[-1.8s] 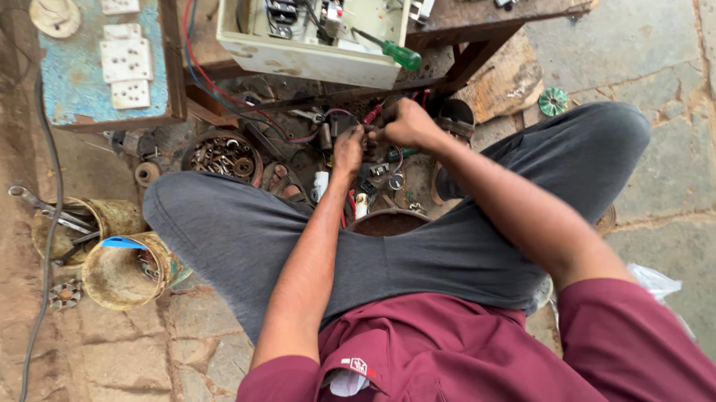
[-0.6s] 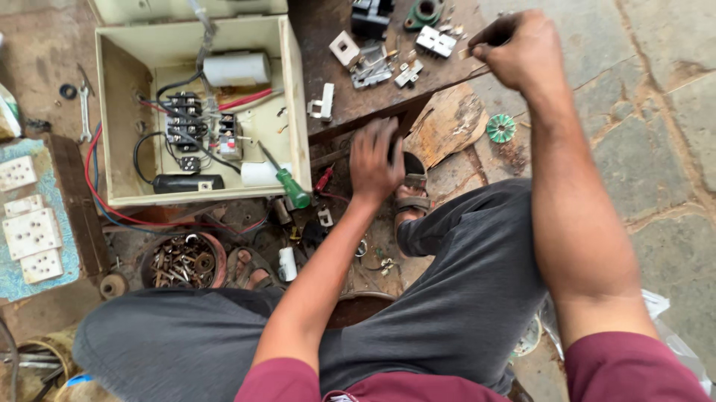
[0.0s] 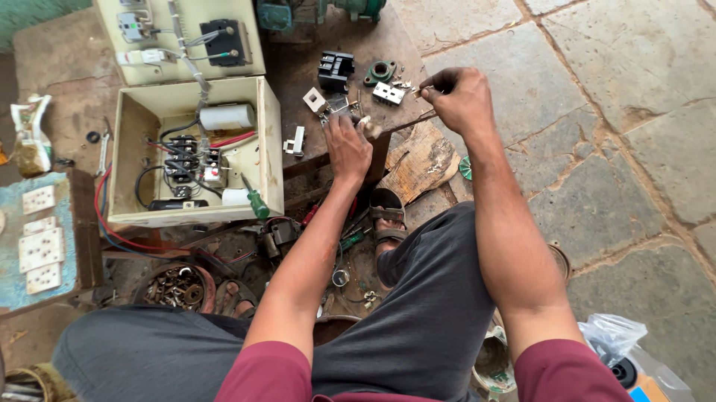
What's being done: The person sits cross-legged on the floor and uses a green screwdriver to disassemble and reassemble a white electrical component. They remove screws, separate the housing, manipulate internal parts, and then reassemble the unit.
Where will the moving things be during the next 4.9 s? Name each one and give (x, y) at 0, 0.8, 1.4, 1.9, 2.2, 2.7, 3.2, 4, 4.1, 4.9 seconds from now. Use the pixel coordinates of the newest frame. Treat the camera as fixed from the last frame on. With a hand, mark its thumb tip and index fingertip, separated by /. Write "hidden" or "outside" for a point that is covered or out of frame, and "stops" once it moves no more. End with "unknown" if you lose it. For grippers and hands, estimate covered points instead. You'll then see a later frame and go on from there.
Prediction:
grey metal core with brass prongs: (367, 127) (348, 265) (300, 266) (301, 264) (299, 264) (305, 266) (300, 263) (293, 268) (295, 268) (321, 259)
small brass and white contact clip: (421, 90) (346, 184) (303, 253) (306, 253) (305, 254) (309, 249) (315, 248) (305, 253) (306, 252) hidden
left hand: (361, 127)/(352, 123) (336, 257)/(344, 252) (301, 269)/(288, 244) (302, 269)/(288, 244) (300, 268)/(287, 244) (304, 268)/(292, 245) (294, 268)/(281, 244) (291, 271)/(274, 249) (291, 275)/(272, 251) (316, 263)/(311, 249)
right hand: (426, 93)/(426, 86) (347, 182)/(340, 168) (309, 258)/(304, 244) (310, 260)/(309, 248) (311, 261)/(311, 250) (311, 257)/(315, 245) (320, 259)/(326, 246) (308, 266)/(314, 256) (305, 268)/(309, 259) (404, 117)/(414, 104)

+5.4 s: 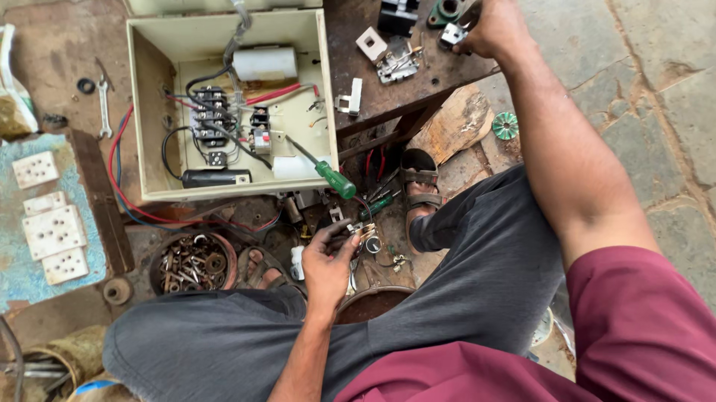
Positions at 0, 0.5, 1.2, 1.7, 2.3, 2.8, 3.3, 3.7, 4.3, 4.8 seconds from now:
grey metal core with brass prongs: (358, 230) (362, 227) (356, 225) (355, 225) (360, 239) (344, 251) (338, 250) hidden hidden hidden
black plastic contactor housing: (398, 16) (398, 16) (398, 16) (390, 4) (457, 65) (369, 245) (349, 274) (353, 270) stops
left hand: (357, 236)/(349, 221) (361, 236)/(351, 220) (355, 234)/(345, 217) (353, 233)/(343, 218) (357, 246)/(346, 229) (346, 261)/(328, 245) (335, 260)/(327, 242) (344, 243)/(338, 225) (346, 235)/(338, 218) (345, 234)/(338, 218)
right hand: (457, 48)/(469, 20) (379, 79)/(379, 68) (346, 111)/(352, 65) (387, 22)/outside (471, 52)/outside (401, 186)/(363, 190) (370, 208)/(343, 216) (370, 204)/(346, 221) (369, 205)/(341, 220) (370, 205)/(341, 223)

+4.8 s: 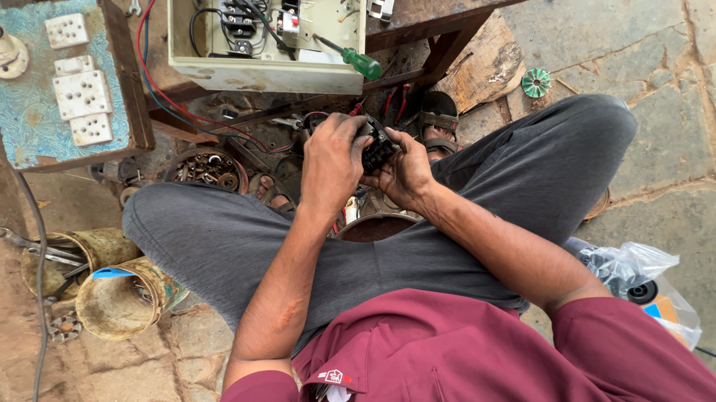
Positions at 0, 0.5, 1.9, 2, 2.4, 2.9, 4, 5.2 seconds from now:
grey metal core with brass prongs: hidden hidden hidden hidden hidden (382, 126) (372, 146) outside
black plastic contactor housing: (377, 145) (377, 144) (379, 140) (379, 141) (379, 140) (384, 131) (365, 155) (491, 18)
left hand: (368, 136)/(363, 118) (374, 137)/(362, 128) (367, 139)/(360, 142) (368, 137)/(362, 141) (364, 138)/(360, 136) (361, 150)/(338, 113) (351, 143)/(359, 129) (509, 27)/outside
right hand: (392, 129)/(360, 143) (394, 128)/(363, 144) (394, 128)/(373, 142) (394, 127)/(373, 142) (394, 126)/(371, 138) (409, 117)/(373, 125) (382, 155)/(377, 138) outside

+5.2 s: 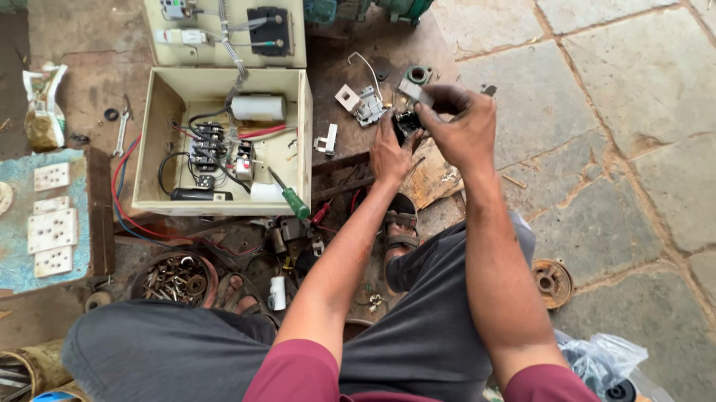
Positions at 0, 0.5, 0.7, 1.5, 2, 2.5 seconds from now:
grey metal core with brass prongs: (415, 93) (352, 194) (314, 263) (285, 277) (279, 274) (269, 253)
black plastic contactor housing: (407, 123) (379, 118) (379, 118) (379, 118) hidden hidden
left hand: (423, 130)/(385, 103) (363, 220)/(336, 180) (322, 280)/(298, 250) (284, 284)/(276, 272) (268, 287)/(255, 273) (259, 263)/(255, 252)
right hand: (421, 106)/(426, 90) (365, 204)/(361, 180) (332, 270)/(321, 247) (287, 277)/(285, 251) (296, 258)/(286, 244) (289, 262)/(279, 239)

